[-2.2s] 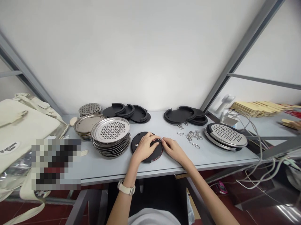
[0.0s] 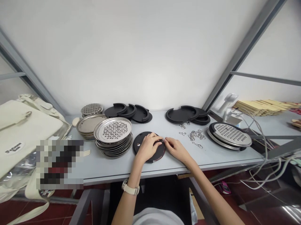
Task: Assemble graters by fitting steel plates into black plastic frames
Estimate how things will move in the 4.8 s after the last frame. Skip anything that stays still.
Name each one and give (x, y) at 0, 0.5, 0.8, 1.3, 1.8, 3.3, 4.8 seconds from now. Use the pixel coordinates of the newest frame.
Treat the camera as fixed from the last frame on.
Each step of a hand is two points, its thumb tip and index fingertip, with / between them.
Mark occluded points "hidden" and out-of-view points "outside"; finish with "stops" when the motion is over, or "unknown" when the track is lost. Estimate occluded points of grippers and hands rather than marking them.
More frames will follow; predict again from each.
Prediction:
right hand: (164, 140)/(167, 147) (164, 142)/(169, 148) (169, 138)/(174, 145) (165, 139)/(167, 144) stops

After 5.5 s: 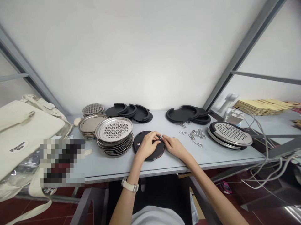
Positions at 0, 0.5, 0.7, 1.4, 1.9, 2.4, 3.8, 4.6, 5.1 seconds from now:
left hand: (159, 141)/(162, 137) (159, 141)/(162, 139) (160, 141)/(162, 139) (159, 141)/(164, 138) (159, 141)/(165, 139) (159, 141)/(160, 139) (155, 145)/(156, 146) stops
right hand: (163, 139)/(162, 143) (163, 139)/(162, 144) (163, 139)/(161, 143) (164, 139)/(164, 145) (164, 140)/(166, 146) (165, 140)/(170, 145) (164, 141)/(168, 147) stops

